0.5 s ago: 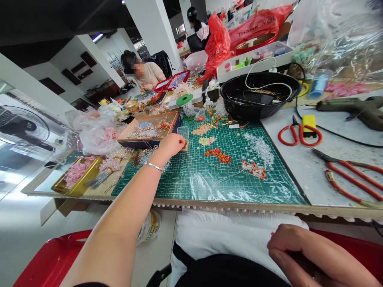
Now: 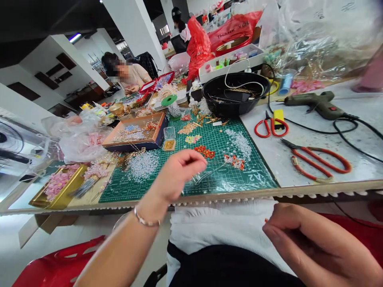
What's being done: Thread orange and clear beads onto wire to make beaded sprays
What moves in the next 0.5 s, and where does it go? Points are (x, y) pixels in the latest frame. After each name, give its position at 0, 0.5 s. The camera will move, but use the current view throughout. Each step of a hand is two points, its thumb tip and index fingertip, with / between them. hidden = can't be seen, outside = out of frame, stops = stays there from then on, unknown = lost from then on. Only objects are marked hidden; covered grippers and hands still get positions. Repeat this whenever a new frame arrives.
wire spray with orange and clear beads: (267, 221) (265, 229)
left hand: (196, 155)/(196, 157) (253, 227)/(246, 224)
right hand: (266, 233)/(274, 247) (271, 243)/(267, 250)

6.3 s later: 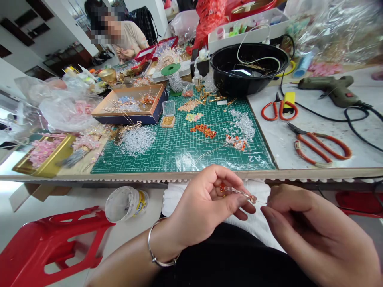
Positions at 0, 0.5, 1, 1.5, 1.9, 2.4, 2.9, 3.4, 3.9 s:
wire spray with orange and clear beads: (241, 194) (240, 195) (242, 196) (245, 196) (249, 194) (250, 197) (251, 190) (254, 195) (258, 199)
left hand: (254, 196)/(239, 189) (252, 198)/(240, 193) (255, 202)/(245, 198) (247, 195)/(247, 183) (251, 196)/(250, 189) (253, 198)/(252, 192) (258, 197)/(245, 186) (262, 198)/(243, 187) (265, 201)/(245, 191)
right hand: (266, 211)/(274, 220) (265, 213)/(273, 222) (265, 210)/(274, 221) (262, 204)/(265, 210) (261, 200)/(265, 206) (267, 205)/(269, 216) (261, 196)/(261, 196) (256, 197)/(258, 203) (261, 207)/(268, 213)

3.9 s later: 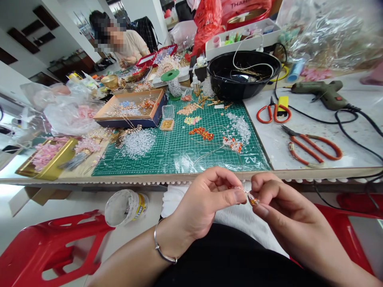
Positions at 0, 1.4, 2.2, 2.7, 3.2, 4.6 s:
left hand: (255, 197)/(238, 189) (251, 195)/(237, 182) (250, 192)/(235, 186) (251, 193)/(237, 187) (248, 190)/(234, 186) (252, 194)/(237, 191)
right hand: (254, 205)/(261, 211) (249, 203)/(258, 219) (248, 206)/(253, 223) (248, 207)/(251, 223) (245, 205)/(246, 220) (245, 204)/(252, 219)

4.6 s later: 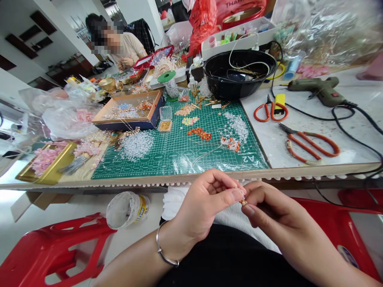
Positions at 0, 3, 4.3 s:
wire spray with orange and clear beads: (242, 196) (232, 187) (267, 203)
left hand: (248, 194)/(234, 191) (233, 184)/(223, 184) (246, 218)/(256, 225)

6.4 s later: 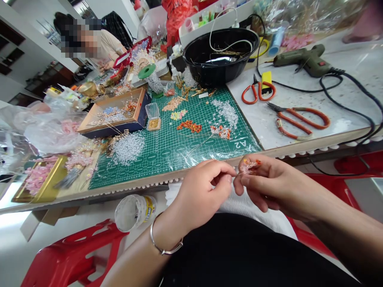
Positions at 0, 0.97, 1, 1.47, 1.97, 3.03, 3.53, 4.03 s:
wire spray with orange and clear beads: (247, 167) (238, 173) (238, 173) (240, 182) (240, 185) (243, 178) (253, 202) (239, 189)
left hand: (228, 177)/(236, 180) (238, 181)/(232, 188) (239, 183)/(234, 188) (237, 190)/(236, 188) (239, 193)/(235, 190) (243, 187)/(238, 189) (243, 207)/(244, 208) (237, 190)/(233, 195)
right hand: (235, 184)/(239, 184) (237, 178)/(243, 186) (238, 179)/(243, 187) (242, 180)/(244, 188) (242, 188)/(244, 195) (245, 193)/(247, 191) (251, 194)/(249, 199) (253, 188)/(250, 198)

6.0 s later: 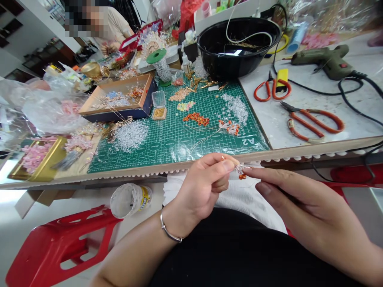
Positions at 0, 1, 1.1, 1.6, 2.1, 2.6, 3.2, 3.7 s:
wire spray with orange and clear beads: (239, 169) (263, 223) (259, 230) (258, 188) (258, 216) (246, 200) (250, 200) (237, 161)
left hand: (238, 163)/(236, 170) (261, 217)/(258, 214) (263, 227)/(257, 221) (262, 199)/(252, 186) (270, 234)/(259, 224) (243, 199)/(241, 202) (237, 197)/(238, 197) (237, 168)/(236, 174)

